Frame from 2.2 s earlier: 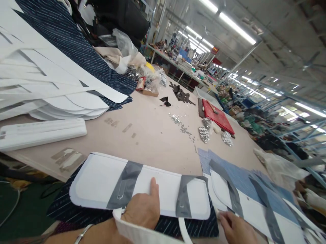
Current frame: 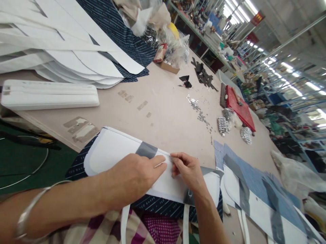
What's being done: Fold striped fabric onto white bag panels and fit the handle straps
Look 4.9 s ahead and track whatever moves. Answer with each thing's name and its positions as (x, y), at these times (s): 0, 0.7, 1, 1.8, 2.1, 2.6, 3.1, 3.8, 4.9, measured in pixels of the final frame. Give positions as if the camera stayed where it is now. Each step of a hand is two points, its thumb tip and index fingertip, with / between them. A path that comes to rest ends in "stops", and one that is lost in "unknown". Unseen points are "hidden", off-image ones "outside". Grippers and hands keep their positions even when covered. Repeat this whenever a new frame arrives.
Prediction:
white bag panel with navy striped lining: (153, 176) (151, 175) (149, 174) (145, 171) (146, 173) (144, 172) (146, 172) stops
white-handled hand tool: (226, 207) hidden hidden hidden hidden (254, 214) (207, 162) (184, 153) (177, 132)
right hand: (173, 158)/(170, 157) (176, 157)/(170, 153) (175, 156)/(168, 152) (217, 196)/(218, 182) (220, 208)/(215, 197) (241, 207)/(243, 203) (221, 157)/(217, 162) (207, 153)/(203, 155) (187, 152)/(181, 156)

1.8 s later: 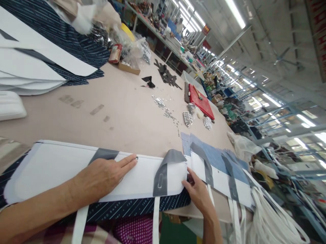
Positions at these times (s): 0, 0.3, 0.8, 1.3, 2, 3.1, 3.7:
white-handled hand tool: hidden hidden (202, 184) (153, 152) (139, 150) (101, 129) (82, 138)
left hand: (113, 167)/(134, 162) (113, 167)/(134, 162) (115, 169)/(134, 163) (118, 170)/(134, 163) (120, 172)/(135, 162) (120, 172)/(132, 165) (120, 169)/(128, 166)
right hand: (184, 180)/(185, 168) (187, 190)/(184, 182) (201, 182)/(203, 179) (176, 146)/(175, 150) (169, 145)/(165, 148) (142, 148)/(137, 153) (114, 136)/(114, 142)

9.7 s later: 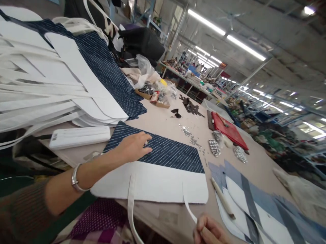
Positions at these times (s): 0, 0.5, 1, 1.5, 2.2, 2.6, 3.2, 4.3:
white bag panel with navy striped lining: (153, 166) (144, 197) (145, 201) (151, 202) (149, 202) (152, 200) stops
small metal snap: hidden hidden hidden (179, 198) (170, 195) (170, 193) (171, 193) (175, 194)
left hand: (150, 147)/(151, 139) (151, 165)/(148, 150) (156, 175)/(157, 171) (165, 192)/(163, 186) (165, 192)/(164, 189) (165, 191)/(166, 190) (168, 189)/(169, 191) (168, 195)/(166, 192)

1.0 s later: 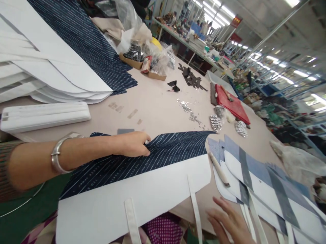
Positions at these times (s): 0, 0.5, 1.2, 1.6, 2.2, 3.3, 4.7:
white bag panel with navy striped lining: (138, 180) (143, 180) stops
small metal snap: hidden (174, 174) (165, 172) (166, 169) (166, 169) (171, 171) hidden
left hand: (149, 154)/(150, 150) (159, 170)/(157, 164) (158, 170)/(159, 166) (159, 169)/(160, 168) (162, 167)/(163, 169) (163, 173)/(160, 169) (160, 168)/(160, 168)
right hand: (209, 218)/(204, 207) (175, 175)/(175, 176) (168, 172)/(166, 175) (170, 170)/(167, 174) (170, 167)/(171, 170) (172, 171)/(171, 173) (166, 168)/(167, 170)

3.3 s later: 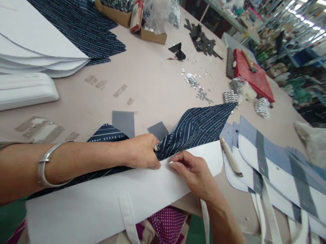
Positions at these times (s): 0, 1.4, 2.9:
white bag panel with navy striped lining: (138, 173) (136, 174) (176, 133)
left hand: (159, 167)/(155, 162) (155, 161)/(155, 162) (176, 141)/(169, 140)
right hand: (172, 164)/(171, 166) (165, 159)/(166, 161) (235, 172)/(228, 146)

